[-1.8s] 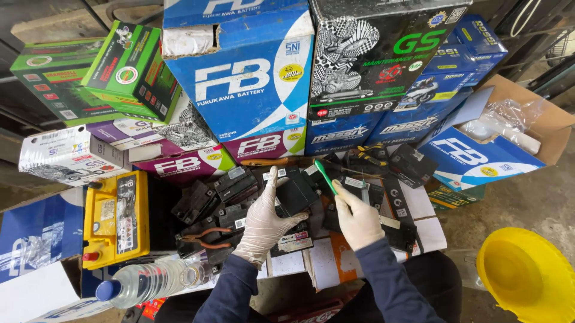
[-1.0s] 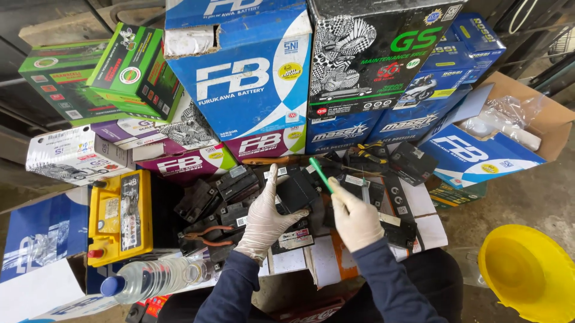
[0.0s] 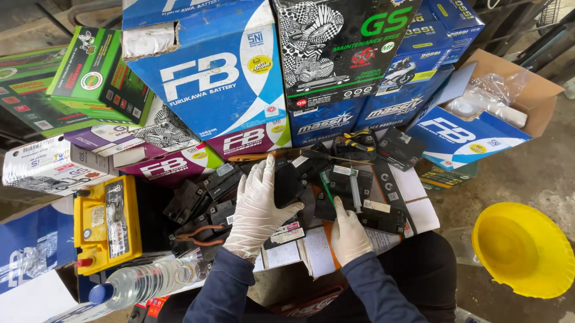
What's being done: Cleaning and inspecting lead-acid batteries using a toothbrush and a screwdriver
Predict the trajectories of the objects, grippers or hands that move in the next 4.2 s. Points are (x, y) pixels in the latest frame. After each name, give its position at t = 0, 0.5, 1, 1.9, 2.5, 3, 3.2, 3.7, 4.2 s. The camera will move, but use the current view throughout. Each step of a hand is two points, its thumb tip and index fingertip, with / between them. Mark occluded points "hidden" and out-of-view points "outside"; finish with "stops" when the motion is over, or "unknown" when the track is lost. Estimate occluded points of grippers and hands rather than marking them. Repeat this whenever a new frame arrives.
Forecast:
small black battery: (287, 184) (289, 183) (267, 198) (263, 200) (260, 199) (253, 196) stops
screwdriver with black and orange handle: (322, 155) (322, 155) (322, 155) (322, 155) (322, 155) (322, 155) (322, 155) (314, 149) (306, 142)
battery cover strip with warning label: hidden hidden (270, 200) (259, 192) (254, 191) (245, 189) stops
left hand: (301, 210)/(271, 153) (297, 204)/(279, 153) (275, 220)/(248, 175) (269, 220)/(253, 185) (269, 225)/(232, 185) (260, 232)/(228, 202) (258, 232)/(228, 202) (257, 234)/(233, 206) (252, 240)/(227, 213)
right hand: (340, 221)/(337, 197) (336, 220)/(347, 191) (337, 219)/(345, 196) (347, 213)/(346, 191) (335, 215)/(345, 195) (336, 223)/(351, 202) (332, 217)/(349, 198) (303, 164)/(305, 142) (307, 151)/(302, 130)

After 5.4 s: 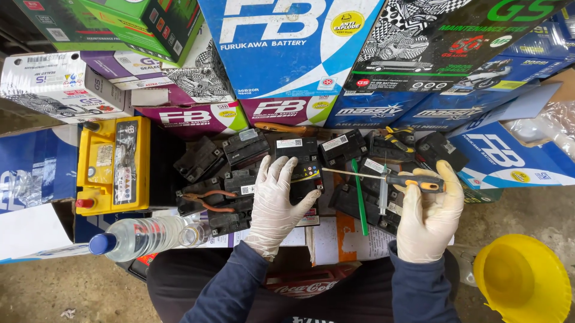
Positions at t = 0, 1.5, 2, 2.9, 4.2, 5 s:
screwdriver with black and orange handle: (388, 179) (378, 175) (383, 178) (380, 175) (385, 160) (328, 155)
right hand: (413, 185)/(443, 165) (393, 176)/(418, 163) (399, 178)/(426, 169) (394, 170)/(420, 169) (398, 148)/(425, 142) (326, 152)/(330, 144)

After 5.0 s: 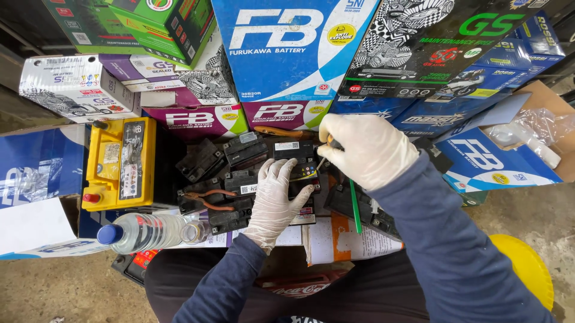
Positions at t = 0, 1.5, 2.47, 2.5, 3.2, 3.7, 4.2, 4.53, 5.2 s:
screwdriver with black and orange handle: (325, 151) (344, 189) (354, 193) (354, 193) (353, 194) (353, 194) (352, 193) (348, 192) (356, 190)
right hand: (323, 146)/(327, 139) (352, 206)/(351, 198) (368, 204)/(362, 195) (368, 204)/(363, 195) (363, 205)/(361, 196) (363, 205)/(360, 198) (362, 205)/(358, 198) (356, 207)/(352, 199) (367, 198)/(363, 190)

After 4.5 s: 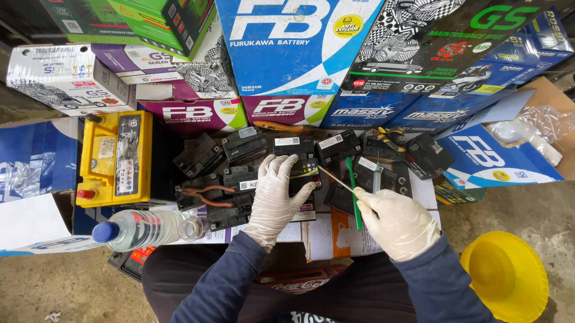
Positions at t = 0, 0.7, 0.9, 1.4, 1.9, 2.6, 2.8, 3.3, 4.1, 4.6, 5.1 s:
screwdriver with black and orange handle: (350, 189) (359, 188) (359, 188) (361, 187) (362, 187) (369, 195) (374, 197) (359, 195) (334, 165) stops
battery cover strip with warning label: (303, 169) (303, 169) (303, 169) (303, 169) (304, 166) (286, 152) (249, 140) (249, 166) (261, 164) (258, 163) (264, 168)
left hand: (313, 186)/(297, 156) (315, 186)/(297, 157) (315, 186)/(297, 157) (315, 186)/(298, 156) (308, 178)/(300, 157) (291, 162)/(283, 145) (257, 155)/(247, 140) (254, 173)/(240, 159) (259, 181)/(254, 172) (252, 177)/(251, 172) (260, 192)/(254, 180)
right hand: (359, 205)/(354, 197) (370, 196)/(365, 187) (373, 197)/(367, 188) (373, 196)/(368, 186) (375, 195)/(368, 186) (378, 210)/(371, 197) (383, 213)/(377, 200) (363, 214)/(363, 194) (332, 183)/(336, 166) (330, 179)/(335, 162) (329, 181)/(343, 160)

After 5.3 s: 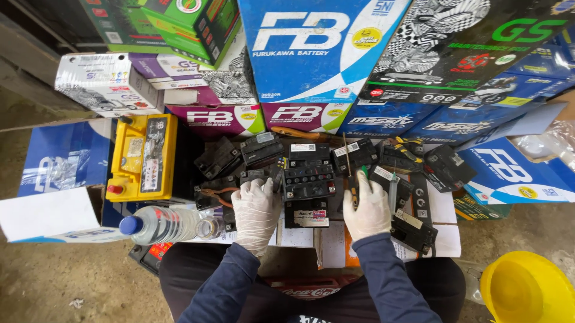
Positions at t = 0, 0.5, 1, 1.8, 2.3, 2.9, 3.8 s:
yellow and black pliers: (407, 148) (407, 148) (407, 148) (407, 148) (403, 144) (366, 211) (324, 244)
left hand: (275, 196)/(270, 180) (284, 221)/(256, 191) (298, 236)/(278, 217) (302, 234)/(276, 200) (290, 238)/(270, 207) (314, 253)/(305, 218) (317, 262)/(320, 259)
right hand: (348, 194)/(361, 172) (356, 237)/(361, 218) (370, 229)/(380, 209) (401, 179)/(409, 163) (404, 155)/(407, 145) (377, 224)/(361, 224) (333, 252)/(333, 267)

